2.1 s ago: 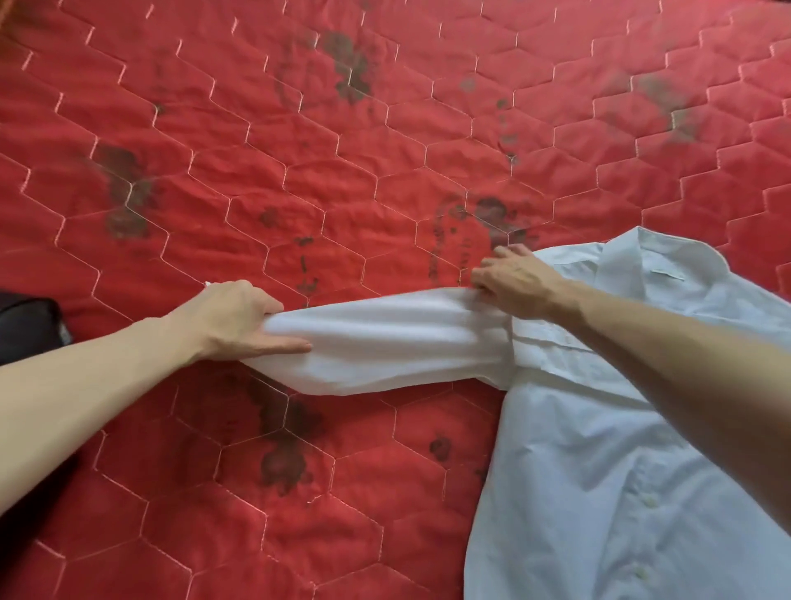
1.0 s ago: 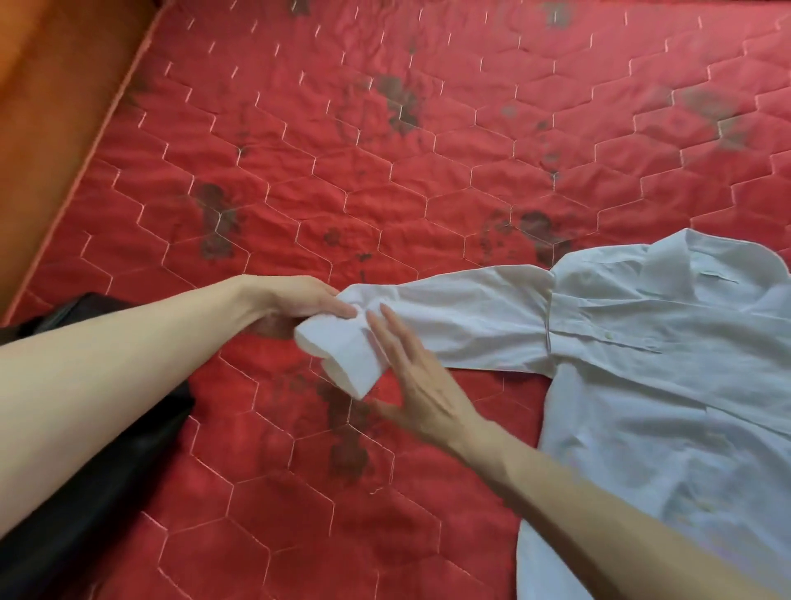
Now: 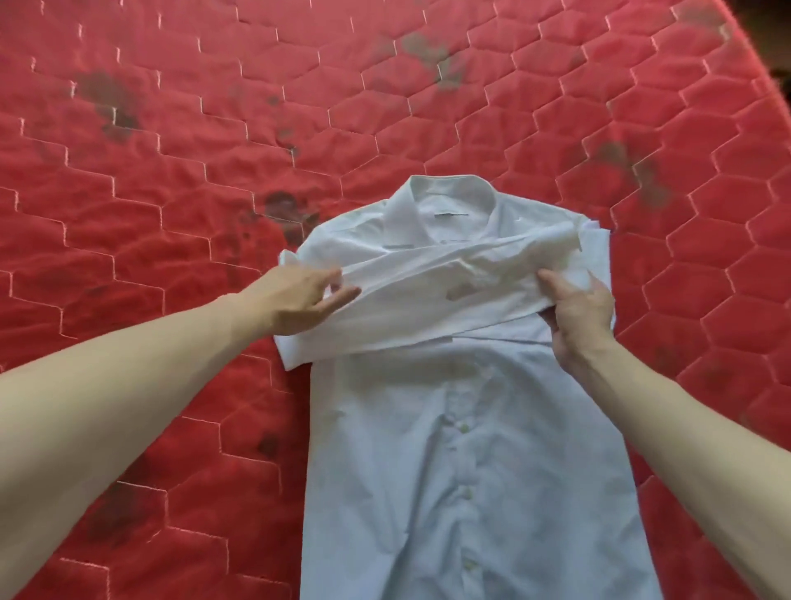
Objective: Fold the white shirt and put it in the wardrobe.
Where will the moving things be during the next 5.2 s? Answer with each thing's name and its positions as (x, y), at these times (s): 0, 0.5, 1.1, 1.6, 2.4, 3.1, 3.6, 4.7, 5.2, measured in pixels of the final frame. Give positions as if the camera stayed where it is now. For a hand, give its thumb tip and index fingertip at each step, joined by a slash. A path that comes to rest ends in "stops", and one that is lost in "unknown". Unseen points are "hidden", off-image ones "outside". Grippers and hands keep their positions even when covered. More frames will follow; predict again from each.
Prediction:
white button-up shirt: (462, 396) (464, 374) (461, 396) (464, 427) (463, 448) (461, 448) (464, 452) (463, 353) (455, 348)
left hand: (356, 292)/(333, 300) (315, 230)/(311, 236) (389, 391)/(384, 350) (343, 546)/(293, 515) outside outside/(330, 593) outside (290, 369)/(279, 407) (367, 404)/(363, 359)
right hand: (536, 273)/(543, 261) (590, 290)/(588, 298) (516, 345)/(529, 308) (577, 499)/(599, 461) outside outside outside (641, 380)/(644, 411) (575, 401)/(577, 366)

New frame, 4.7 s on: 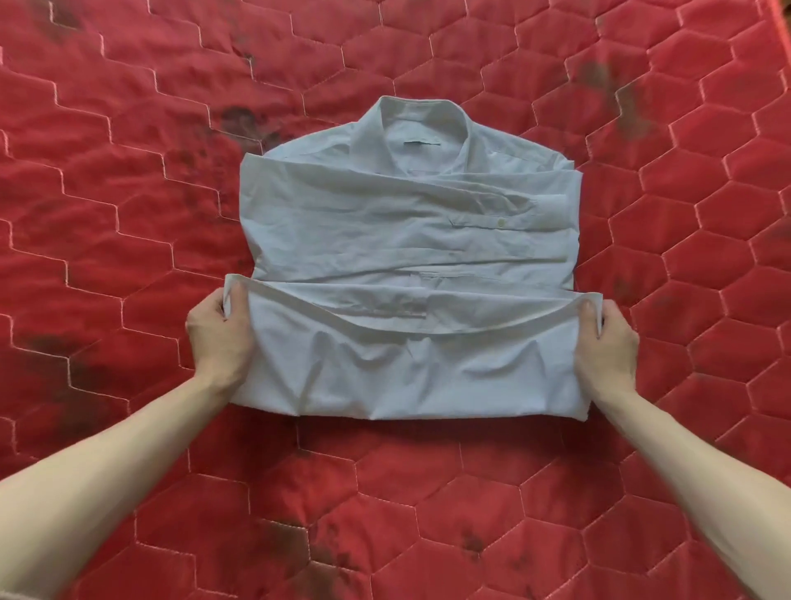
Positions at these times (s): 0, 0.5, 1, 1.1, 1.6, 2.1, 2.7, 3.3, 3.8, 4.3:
white button-up shirt: (414, 272) (412, 272) (414, 272) (415, 273) (411, 273) (413, 284) (412, 340) (409, 269) (416, 258) (421, 262)
left hand: (240, 283)/(226, 317) (322, 323)/(318, 280) (332, 238)/(320, 231) (336, 250)/(327, 226) (305, 422)/(321, 371) (253, 407)/(288, 370) (266, 413)/(258, 395) (233, 189)/(246, 204) (260, 188)/(253, 175) (279, 281)/(267, 246)
right hand: (590, 305)/(589, 333) (528, 327)/(532, 292) (529, 267)/(539, 244) (525, 276)/(529, 244) (531, 407)/(532, 349) (575, 407)/(539, 370) (618, 469)/(599, 464) (594, 216)/(586, 235) (571, 198)/(579, 188) (511, 278)/(531, 246)

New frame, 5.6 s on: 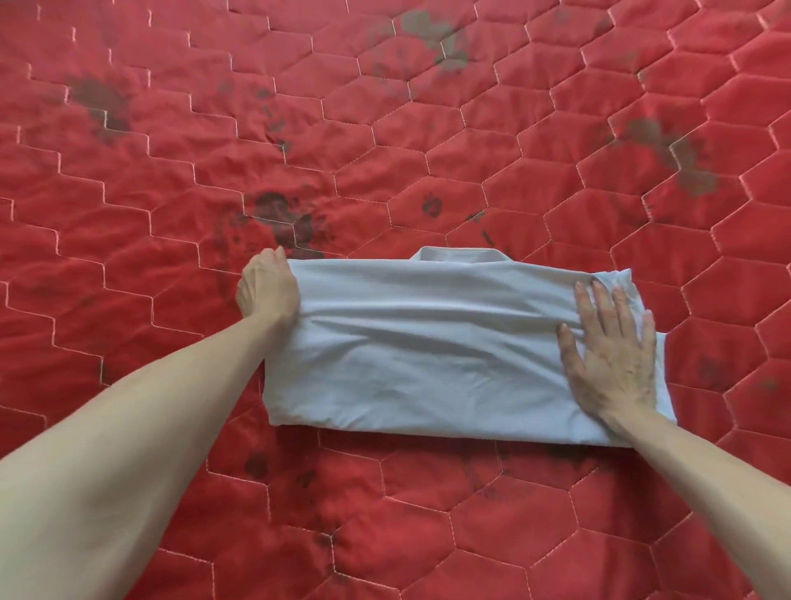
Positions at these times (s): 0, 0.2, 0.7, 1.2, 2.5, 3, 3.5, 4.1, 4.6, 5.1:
white button-up shirt: (460, 346) (458, 346) (456, 345) (461, 351) (371, 354) (355, 349) (359, 347) (360, 350) (351, 371) (356, 448)
left hand: (273, 249)/(274, 273) (258, 247)/(256, 267) (365, 349)/(348, 307) (369, 392)/(357, 346) (303, 302)/(333, 327) (273, 352)/(270, 348) (332, 357)/(327, 312) (294, 439)/(310, 375) (276, 445)/(306, 408) (266, 468)/(263, 468)
right hand: (568, 326)/(587, 285) (567, 327)/(586, 286) (619, 330)/(645, 295) (631, 371)/(660, 368) (292, 383)/(306, 326) (388, 329)/(396, 282) (373, 328)/(384, 283) (400, 441)/(397, 380) (451, 432)/(432, 418) (452, 428)/(460, 433)

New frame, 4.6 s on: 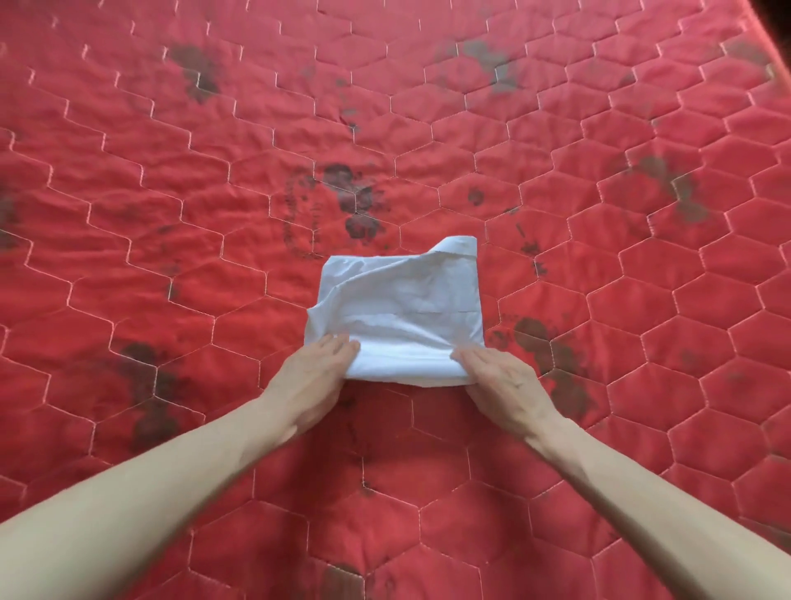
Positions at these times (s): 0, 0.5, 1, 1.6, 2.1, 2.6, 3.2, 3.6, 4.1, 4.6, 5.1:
white button-up shirt: (399, 315) (409, 367) (404, 345) (405, 346) (408, 346) (411, 351) (468, 256) hidden hidden hidden hidden
left hand: (328, 368)/(356, 343) (341, 365)/(324, 378) (332, 309)/(324, 340) (387, 351)/(379, 314) (370, 341)/(312, 350) (368, 340)/(355, 357) unknown
right hand: (477, 379)/(463, 364) (489, 362)/(493, 369) (474, 307)/(482, 330) (427, 332)/(436, 297) (453, 319)/(493, 296) (465, 314)/(460, 328) unknown

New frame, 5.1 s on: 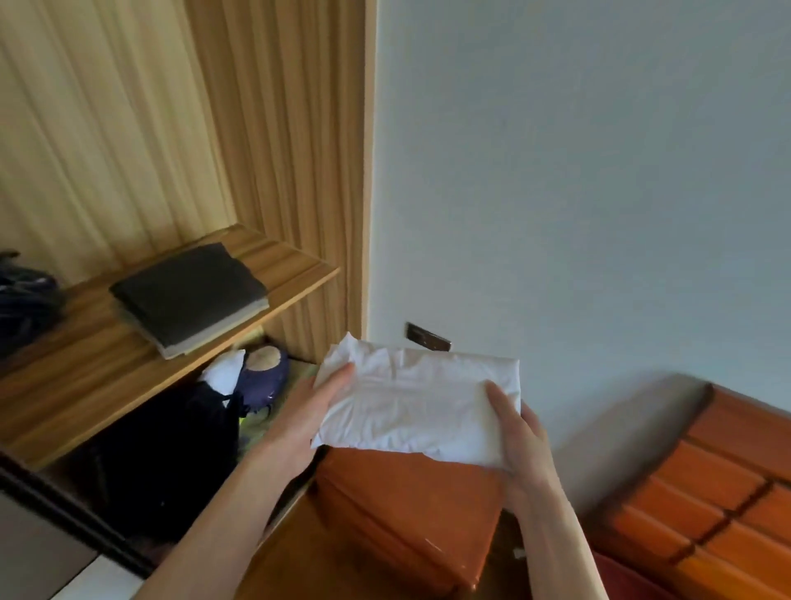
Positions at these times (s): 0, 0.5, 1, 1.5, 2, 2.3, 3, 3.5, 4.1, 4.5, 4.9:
white button-up shirt: (418, 403) (325, 331) (234, 302) (175, 263) (182, 272) (183, 277) stops
left hand: (359, 365)/(361, 368) (268, 339)/(266, 353) (180, 318)/(185, 327) (105, 271)/(98, 274) (123, 284)/(121, 287) (126, 294)/(99, 300) (177, 290)/(153, 279) (147, 288)/(122, 276) (98, 372)/(71, 355) outside outside
right hand: (486, 387)/(477, 389) (369, 298)/(367, 307) (275, 265)/(278, 277) (226, 227)/(226, 244) (219, 240)/(225, 258) (222, 244)/(232, 239) (205, 268)/(206, 253) (185, 262)/(187, 242) (146, 342)/(160, 311) (60, 383)/(80, 353) outside

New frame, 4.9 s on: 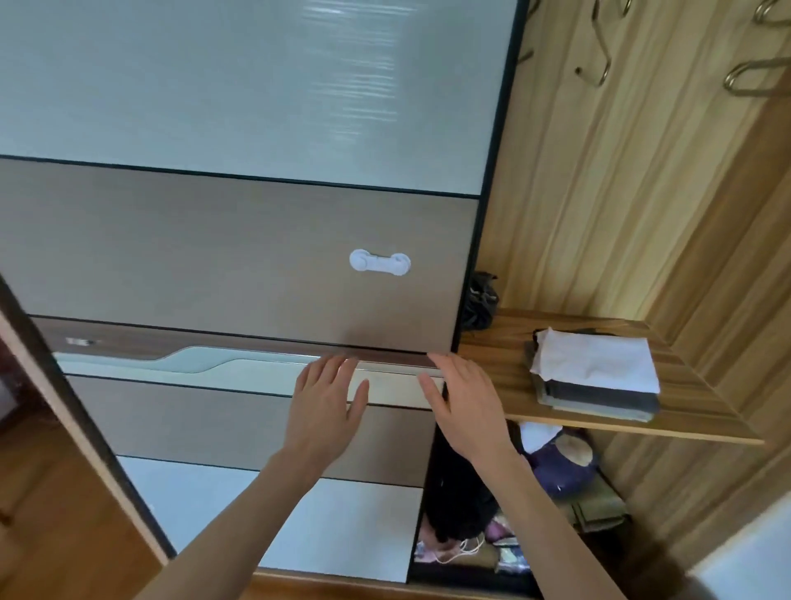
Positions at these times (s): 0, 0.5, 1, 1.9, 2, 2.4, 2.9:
panelled sliding wardrobe door: (253, 278) (203, 246) (216, 238) (373, 254) (395, 257) (476, 263) (531, 275)
left hand: (362, 381)/(351, 365) (251, 295)/(247, 253) (291, 289)/(274, 244) (447, 304)/(446, 263) (469, 306)/(469, 266) (531, 314)/(545, 275) (541, 331)/(555, 291)
right hand: (425, 374)/(430, 356) (299, 272)/(313, 231) (319, 264)/(331, 225) (493, 279)/(511, 241) (515, 282)/(536, 244) (570, 290)/(615, 253) (615, 297)/(652, 260)

